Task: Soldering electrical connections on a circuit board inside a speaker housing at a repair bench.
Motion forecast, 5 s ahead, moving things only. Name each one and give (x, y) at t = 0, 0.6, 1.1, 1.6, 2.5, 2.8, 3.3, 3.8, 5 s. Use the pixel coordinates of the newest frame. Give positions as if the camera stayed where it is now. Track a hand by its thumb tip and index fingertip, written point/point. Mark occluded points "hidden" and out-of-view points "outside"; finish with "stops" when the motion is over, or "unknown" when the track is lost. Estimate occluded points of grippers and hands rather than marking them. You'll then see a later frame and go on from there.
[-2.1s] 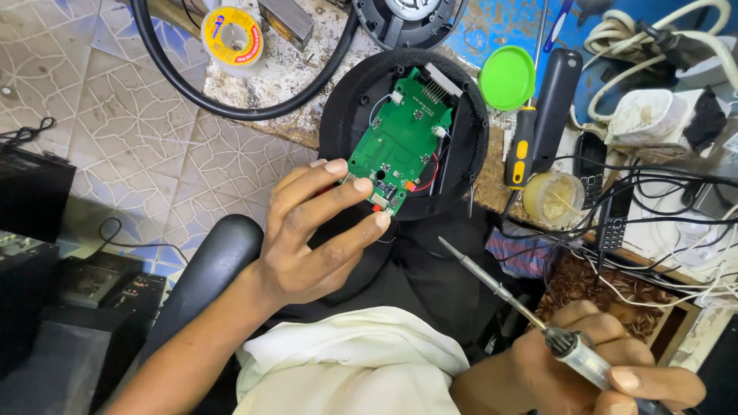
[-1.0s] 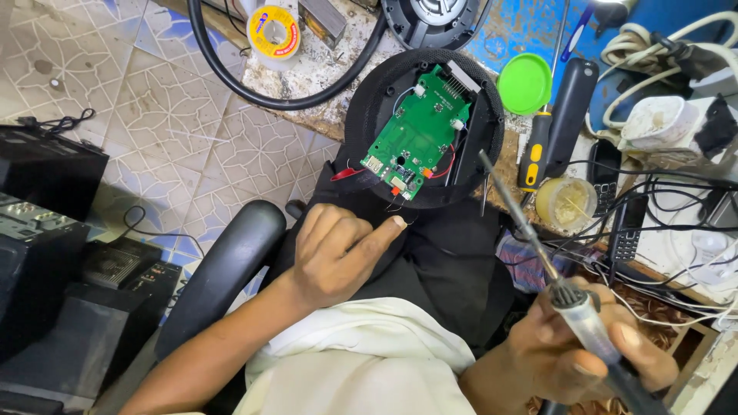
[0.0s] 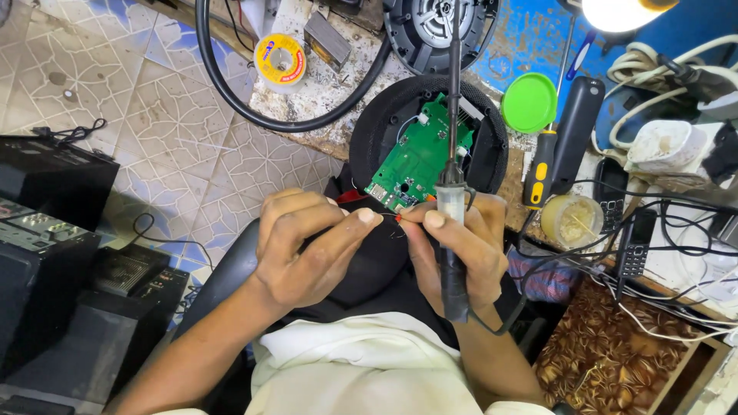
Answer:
soldering iron: (451, 182) (448, 197) (444, 195) (445, 202) (397, 146) (406, 142) (420, 141) (426, 144) (505, 176)
thin black wire: (387, 216) (393, 218) (388, 213) (391, 210) (377, 206) (381, 206) (384, 197) (390, 202) (393, 220)
left hand: (365, 207)/(370, 215) (383, 208)/(395, 211) (378, 207)/(371, 224) (377, 208)/(393, 220) (384, 220)/(390, 229) (387, 219)/(388, 224) (389, 219)/(379, 198) (389, 223)/(389, 210) (375, 197)/(370, 215)
right hand: (403, 221)/(427, 219) (395, 233)/(421, 233) (392, 227)/(419, 230) (395, 243)/(419, 238) (385, 198)/(389, 192) (392, 197)/(396, 186) (398, 202)/(409, 187) (400, 198)/(414, 190) (477, 259)/(500, 222)

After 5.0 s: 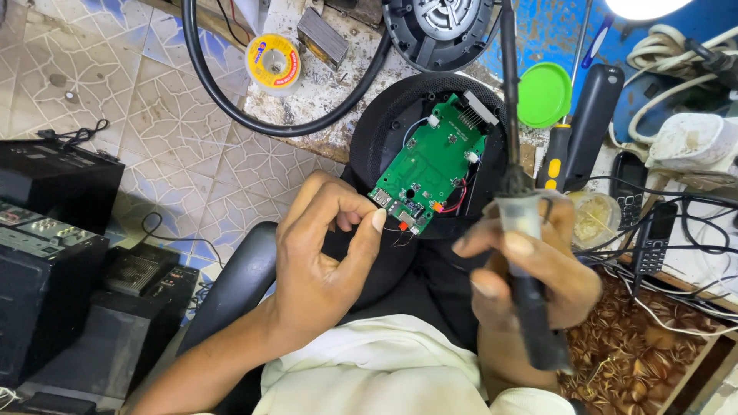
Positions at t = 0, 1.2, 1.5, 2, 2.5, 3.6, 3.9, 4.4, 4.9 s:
soldering iron: (515, 188) (515, 289) (509, 304) (501, 303) (496, 307) (501, 305) (502, 304) (502, 303) (513, 309)
right hand: (485, 279)/(510, 239) (602, 367)/(563, 329) (583, 394)/(547, 348) (571, 393)/(535, 343) (559, 401)/(528, 352) (564, 390)/(535, 351) (574, 398)/(533, 356) (570, 396)/(533, 352) (591, 404)/(547, 353)

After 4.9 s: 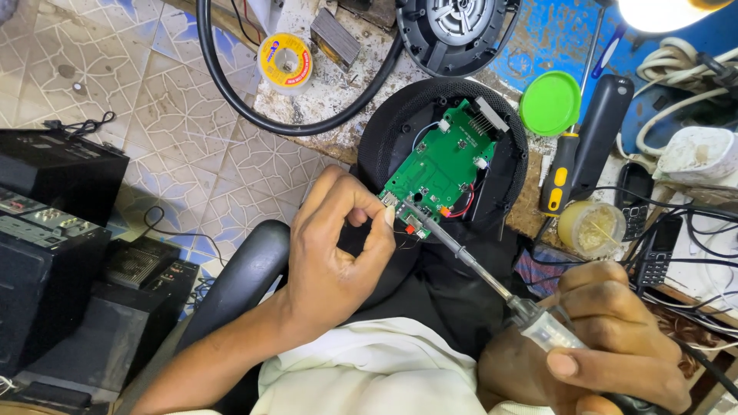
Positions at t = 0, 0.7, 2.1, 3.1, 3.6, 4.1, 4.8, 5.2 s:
soldering iron: (526, 314) (526, 313) outside hidden hidden hidden hidden hidden
green circuit board: (439, 166) (439, 166) (447, 201) (457, 191) (460, 176) (465, 193) (460, 178) (460, 178)
left hand: (381, 210)/(374, 228) (383, 210)/(376, 228) (431, 282)/(421, 266) (435, 298)/(436, 256) (445, 283)/(447, 242) (448, 332)/(448, 258) (411, 314)/(412, 234) (384, 243)/(398, 202)
right hand: (606, 411)/(558, 359) outside/(566, 363) outside unknown

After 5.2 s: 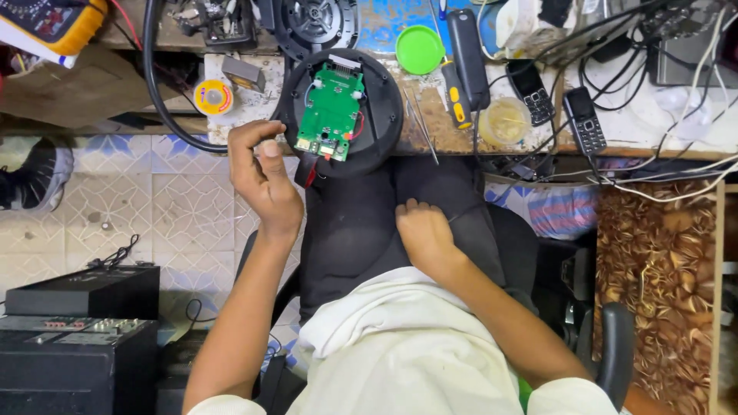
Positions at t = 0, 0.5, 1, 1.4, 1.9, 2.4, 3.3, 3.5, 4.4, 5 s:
green circuit board: (331, 108) (326, 111) (364, 119) (373, 118) (371, 116) (371, 112) (374, 114) stops
round black speaker housing: (340, 112) (339, 113) (370, 119) (376, 116) stops
black charging cable with plug: hidden (429, 224) (429, 155) (440, 169) (412, 179) stops
left hand: (264, 143)/(275, 126) (276, 138)/(271, 103) (342, 171)/(316, 138) (378, 182)/(353, 147) (385, 175)/(372, 145) (388, 169)/(380, 143) (399, 168)/(386, 125) (398, 169)/(386, 126) (397, 173)/(387, 130) (397, 175)/(387, 132)
right hand: (411, 225)/(405, 218) (449, 216)/(436, 218) (433, 173)/(416, 168) (442, 179)/(427, 178) (414, 187)/(415, 195) (414, 186)/(413, 197) (414, 185)/(416, 202) (412, 185)/(416, 202) (412, 183)/(421, 204) (416, 181)/(423, 204)

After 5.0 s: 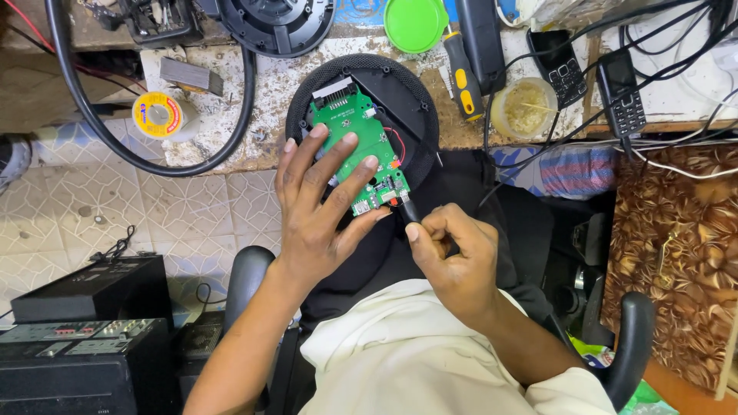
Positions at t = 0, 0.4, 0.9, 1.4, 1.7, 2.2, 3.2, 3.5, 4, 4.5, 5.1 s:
right hand: (415, 221)/(425, 248) (416, 221)/(424, 248) (412, 222)/(418, 249) (411, 221)/(418, 249) (410, 221)/(418, 248) (405, 223)/(415, 248) (409, 221)/(421, 248) (410, 221)/(423, 247) (406, 220)/(431, 242) (407, 212)/(429, 235) (405, 208)/(430, 233)

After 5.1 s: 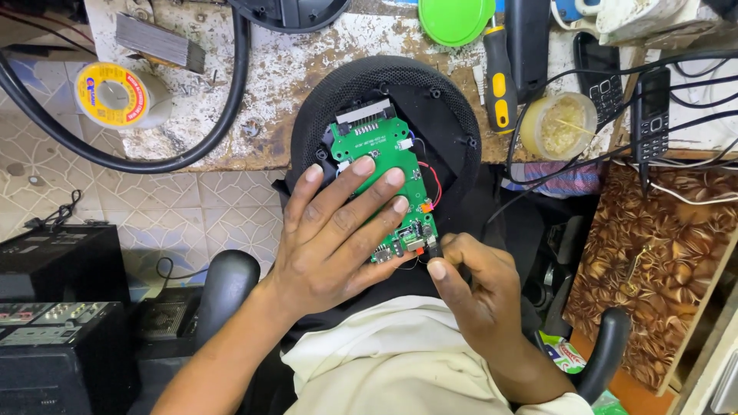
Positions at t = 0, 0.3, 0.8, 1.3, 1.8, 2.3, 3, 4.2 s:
green circuit board: (384, 183) (384, 182) (383, 183) (382, 183) (383, 181) (385, 182) (384, 182) (382, 162)
thin black wire: hidden hidden hidden hidden hidden (436, 247) (434, 239) (439, 230)
left hand: (412, 251)/(406, 204) (411, 251)/(404, 205) (412, 249)/(404, 206) (410, 250)/(404, 205) (408, 251)/(405, 205) (411, 249)/(404, 203) (409, 250)/(403, 205) (404, 257)/(415, 252)
right hand: (437, 260)/(460, 287) (435, 260)/(460, 286) (433, 261)/(462, 286) (431, 258)/(456, 279) (431, 261)/(451, 245) (440, 254)/(453, 247) (435, 235)/(449, 230) (449, 239)/(456, 226)

